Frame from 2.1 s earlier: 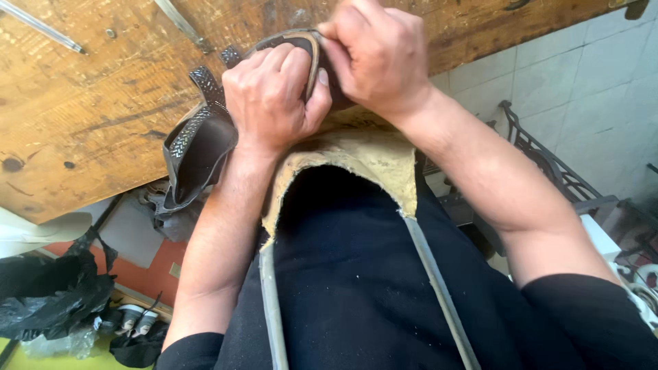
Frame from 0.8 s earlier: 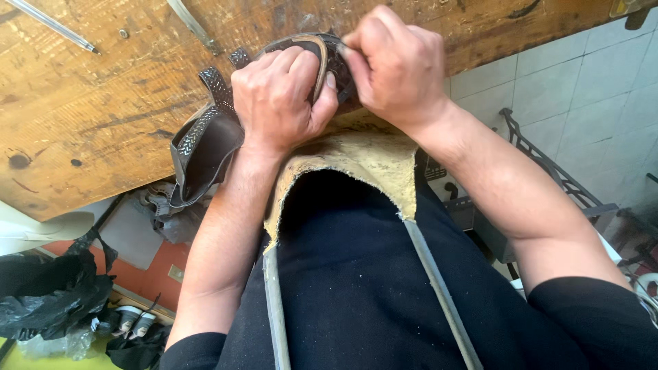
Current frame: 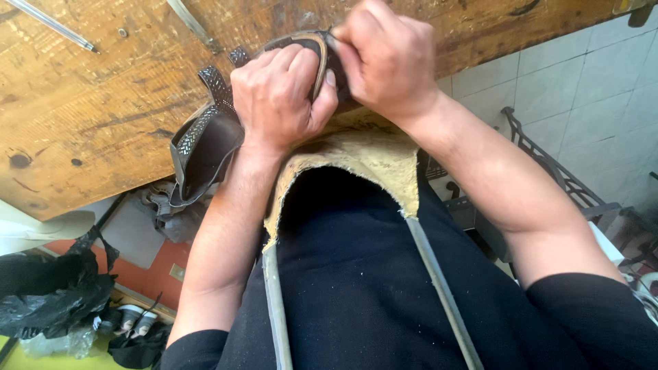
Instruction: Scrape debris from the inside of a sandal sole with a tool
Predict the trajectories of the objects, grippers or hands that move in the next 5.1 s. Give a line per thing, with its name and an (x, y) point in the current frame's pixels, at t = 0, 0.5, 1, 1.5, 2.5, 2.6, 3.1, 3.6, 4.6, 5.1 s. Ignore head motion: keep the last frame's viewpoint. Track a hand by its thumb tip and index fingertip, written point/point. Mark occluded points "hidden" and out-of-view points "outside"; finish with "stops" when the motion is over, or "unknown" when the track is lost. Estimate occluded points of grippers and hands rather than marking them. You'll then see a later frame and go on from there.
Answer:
small pale scrap of sandpaper: (331, 32) (340, 36) (348, 40) (321, 24) (356, 48) (345, 41) (346, 48) hidden hidden hidden
right hand: (331, 34)/(349, 42) (334, 30)/(350, 40) (349, 43)/(370, 52) (329, 24)/(336, 31) (356, 46)/(376, 52) (347, 36)/(365, 46) (350, 47)/(362, 54) (331, 40)/(352, 45) (343, 42)/(368, 53) (336, 38)/(355, 45)

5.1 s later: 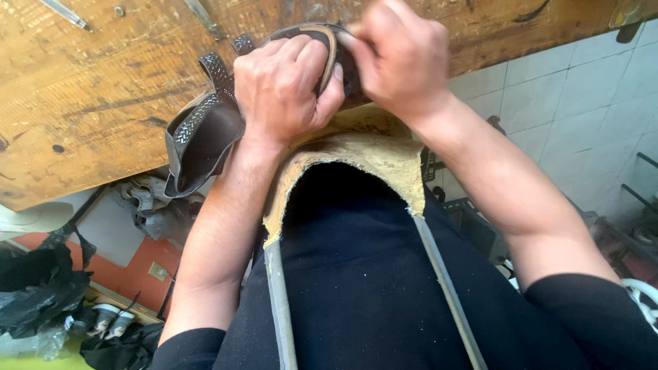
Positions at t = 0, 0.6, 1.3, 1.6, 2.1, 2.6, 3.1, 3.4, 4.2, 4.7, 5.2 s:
right hand: (344, 32)/(363, 40) (382, 11)/(396, 16) (355, 44)/(357, 66) (347, 36)/(360, 39) (420, 28)/(421, 38) (352, 55)/(358, 48) (370, 44)/(367, 61) (360, 55)/(374, 53) (407, 53)/(420, 43) (347, 41)/(347, 37) (348, 41)/(352, 34)

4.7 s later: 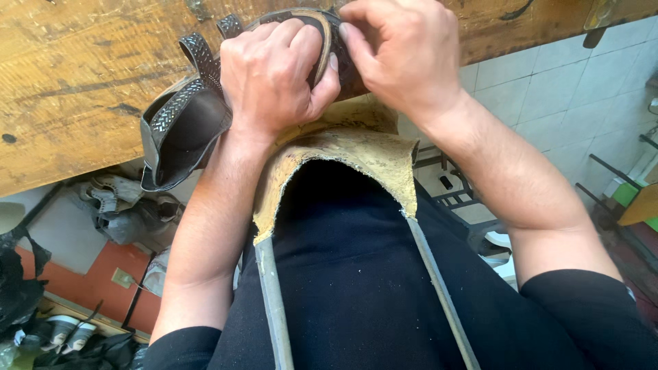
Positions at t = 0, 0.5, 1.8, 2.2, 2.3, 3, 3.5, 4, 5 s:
right hand: (346, 26)/(345, 21) (344, 27)/(348, 20) (345, 28)/(352, 31) (338, 22)/(351, 33) (349, 30)/(362, 38) (336, 19)/(351, 30) (350, 26)/(365, 41) (350, 21)/(362, 34) (342, 18)/(360, 35)

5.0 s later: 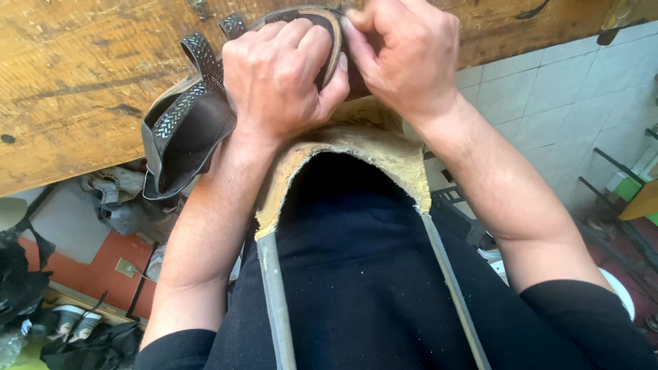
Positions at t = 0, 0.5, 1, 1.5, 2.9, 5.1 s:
dark sandal with woven straps: (223, 88) (223, 89) (223, 90) (223, 92) (224, 89) (232, 79)
right hand: (351, 20)/(369, 37) (359, 24)/(381, 48) (368, 26)/(381, 19) (373, 21)/(376, 43) (371, 33)/(371, 41) outside/(435, 20)

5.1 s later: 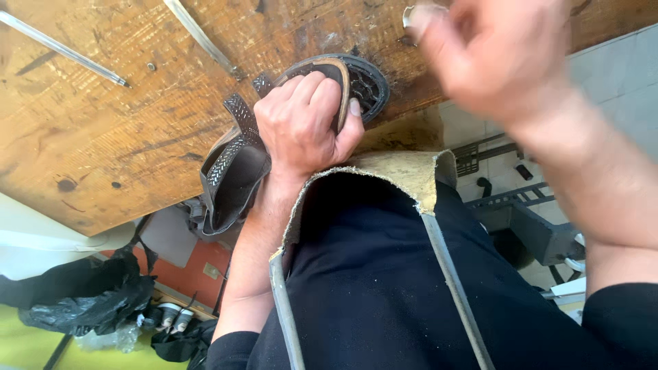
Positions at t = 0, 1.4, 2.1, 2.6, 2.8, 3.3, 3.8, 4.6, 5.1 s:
dark sandal with woven straps: (263, 134) (284, 132) (274, 129) (286, 122) (290, 119) (296, 120) (297, 117) (282, 122) (278, 118)
right hand: (413, 14)/(457, 44) (364, 52)/(376, 75) (349, 67)/(361, 63) (384, 49)/(390, 56) (356, 65)/(357, 51) (356, 51)/(374, 71) (364, 50)/(368, 62) (360, 39)/(366, 39) (345, 54)/(353, 64)

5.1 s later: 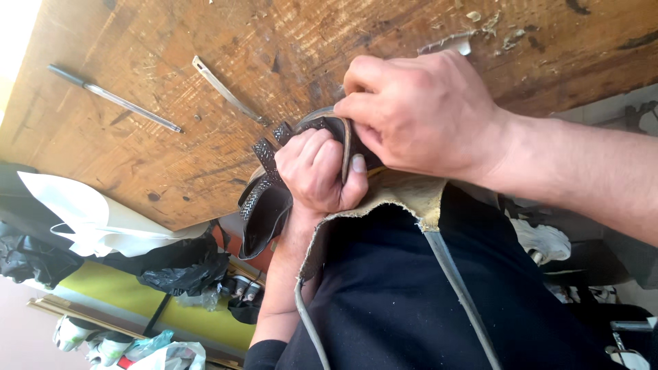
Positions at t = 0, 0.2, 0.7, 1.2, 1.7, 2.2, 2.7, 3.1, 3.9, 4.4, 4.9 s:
dark sandal with woven straps: (288, 177) (283, 177) (276, 170) (268, 163) (261, 162) (263, 166) (265, 165) (268, 175) (293, 293) (295, 287) (296, 274)
left hand: (356, 152)/(335, 170) (355, 151)/(333, 168) (350, 147)/(332, 164) (345, 144)/(327, 163) (333, 146)/(322, 168) (331, 153)/(322, 168) (333, 148)/(321, 168) (341, 151)/(325, 173) (390, 308)/(363, 321) (385, 332)/(371, 326) (370, 344)/(365, 333)
right hand: (352, 112)/(361, 120) (347, 111)/(344, 110) (338, 98)/(340, 99) (347, 83)/(346, 90) (333, 76)/(339, 86) (358, 57)/(318, 65) (328, 67)/(346, 49) (364, 116)/(357, 80) (427, 309)/(414, 283) (417, 305)/(372, 268) (409, 294)/(389, 264)

